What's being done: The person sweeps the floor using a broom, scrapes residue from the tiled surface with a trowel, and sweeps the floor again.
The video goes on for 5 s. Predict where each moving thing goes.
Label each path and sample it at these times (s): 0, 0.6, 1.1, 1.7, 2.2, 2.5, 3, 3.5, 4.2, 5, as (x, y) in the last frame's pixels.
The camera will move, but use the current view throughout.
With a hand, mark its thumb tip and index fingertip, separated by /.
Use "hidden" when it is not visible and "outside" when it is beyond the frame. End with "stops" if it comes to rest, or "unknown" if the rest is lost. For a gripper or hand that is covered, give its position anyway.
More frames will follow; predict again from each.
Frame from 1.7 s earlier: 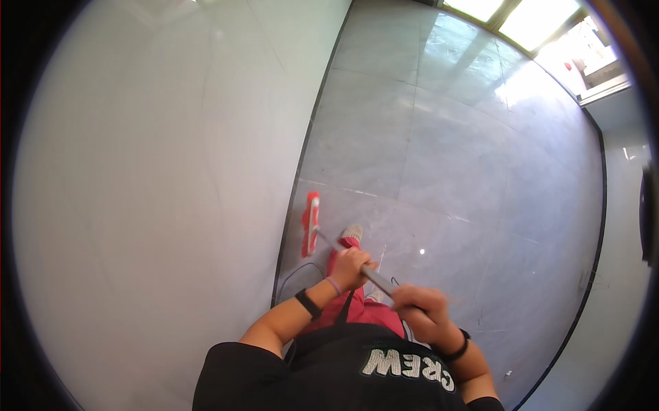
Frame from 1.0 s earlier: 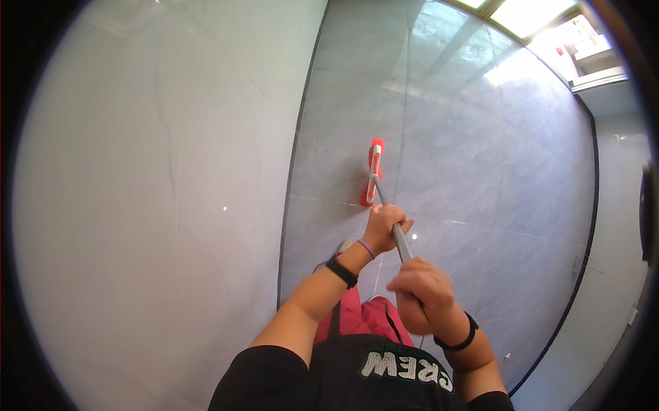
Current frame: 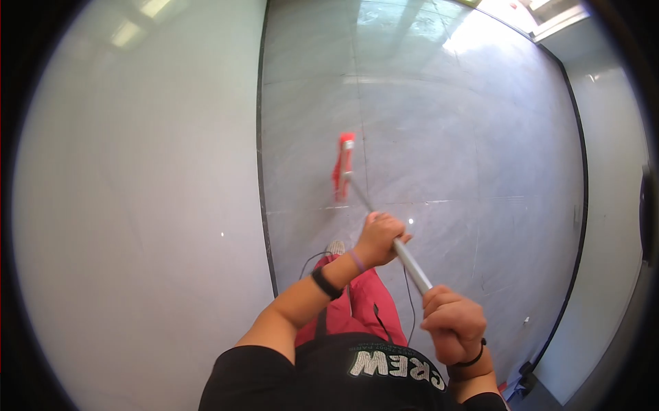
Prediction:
red broom with metal handle: (368, 206) (455, 219) (444, 201) (334, 56) outside (344, 10) (431, 4) (433, 55) (542, 161) (487, 248)
left hand: (407, 238)/(395, 238) (463, 241)/(456, 242) (457, 217)/(448, 220) (360, 89)/(352, 95) (414, 44)/(403, 44) (363, 42)/(358, 42) (456, 50)/(448, 49) (444, 102)/(438, 101) (542, 193)/(540, 185) (523, 248)/(521, 247)
right hand: (434, 314)/(428, 319) (489, 285)/(487, 285) (534, 260)/(533, 262) (397, 45)/(389, 43) outside outside outside (492, 61)/(487, 56) (509, 193)/(498, 187) (459, 230)/(458, 232)

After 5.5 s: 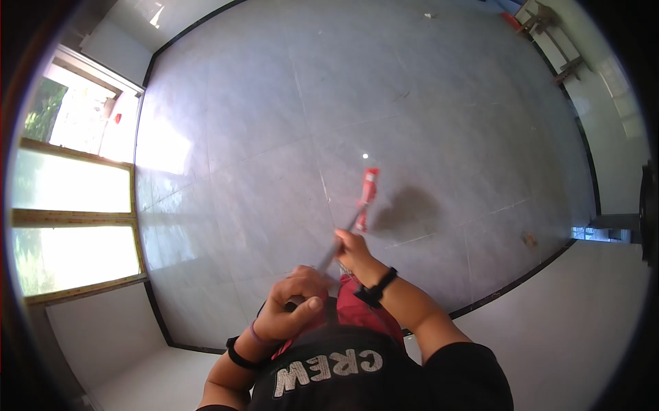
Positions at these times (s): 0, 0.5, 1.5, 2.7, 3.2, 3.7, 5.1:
red broom with metal handle: (350, 228) (402, 233) (453, 171) (408, 62) (418, 16) (391, 14) outside
left hand: (323, 301)/(315, 306) (383, 235)/(379, 242) (455, 162)/(450, 167) (418, 48)/(415, 49) (429, 3)/(422, 2) (412, 2)/(408, 1) outside
right hand: (338, 229)/(338, 234) (391, 238)/(395, 242) (429, 189)/(433, 188) (386, 85)/(389, 88) (414, 43)/(416, 45) (381, 37)/(385, 38) outside

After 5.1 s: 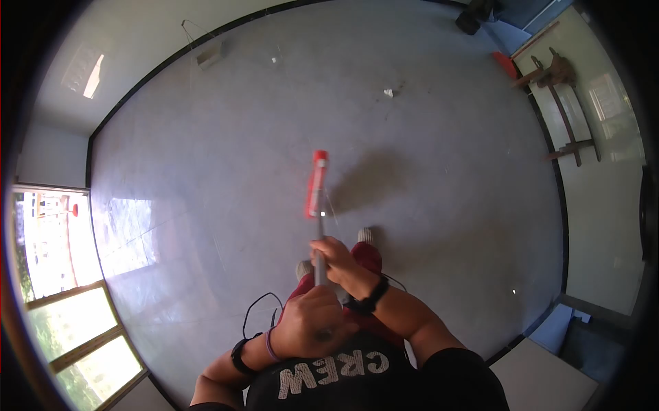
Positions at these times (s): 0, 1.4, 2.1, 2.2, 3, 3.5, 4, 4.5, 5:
red broom with metal handle: (319, 231) (469, 124) (407, 29) (426, 33) (425, 45) (442, 25) (422, 37) (363, 16) (382, 36)
left hand: (347, 323)/(337, 324) (465, 109)/(461, 113) (449, 27)/(438, 26) (456, 35)/(447, 31) (407, 56)/(398, 58) (382, 76)/(378, 85) (352, 99)/(355, 108) (334, 95)/(338, 103) (329, 128)/(335, 134)
right hand: (314, 242)/(316, 247) (450, 132)/(451, 136) (399, 58)/(401, 61) (419, 59)/(420, 61) (433, 54)/(437, 55) (458, 33)/(458, 35) (425, 46)/(427, 46) (395, 14)/(397, 15) (387, 40)/(392, 39)

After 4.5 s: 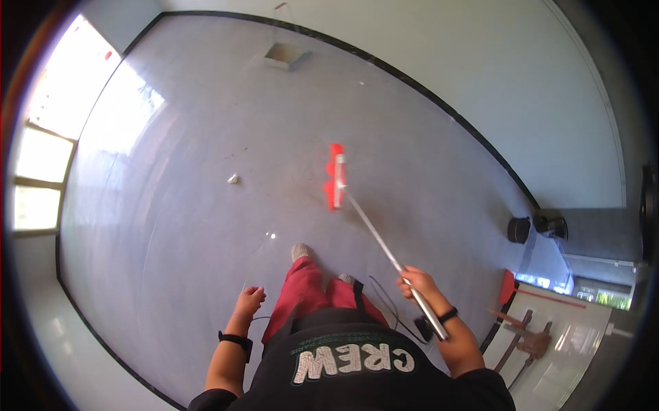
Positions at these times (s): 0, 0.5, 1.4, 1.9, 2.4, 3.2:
red broom with metal handle: (376, 236) (380, 255) (447, 198) (362, 147) (426, 130) (311, 69)
left hand: (261, 288)/(262, 291) (239, 303)/(241, 307) (269, 264)/(271, 269) (302, 206)/(303, 213) (287, 197)/(287, 205) (264, 139)/(266, 146)
right hand: (400, 273)/(400, 274) (377, 265)/(381, 270) (451, 210)/(454, 213) (369, 159)/(373, 161) (458, 152)/(456, 154) (331, 78)/(333, 77)

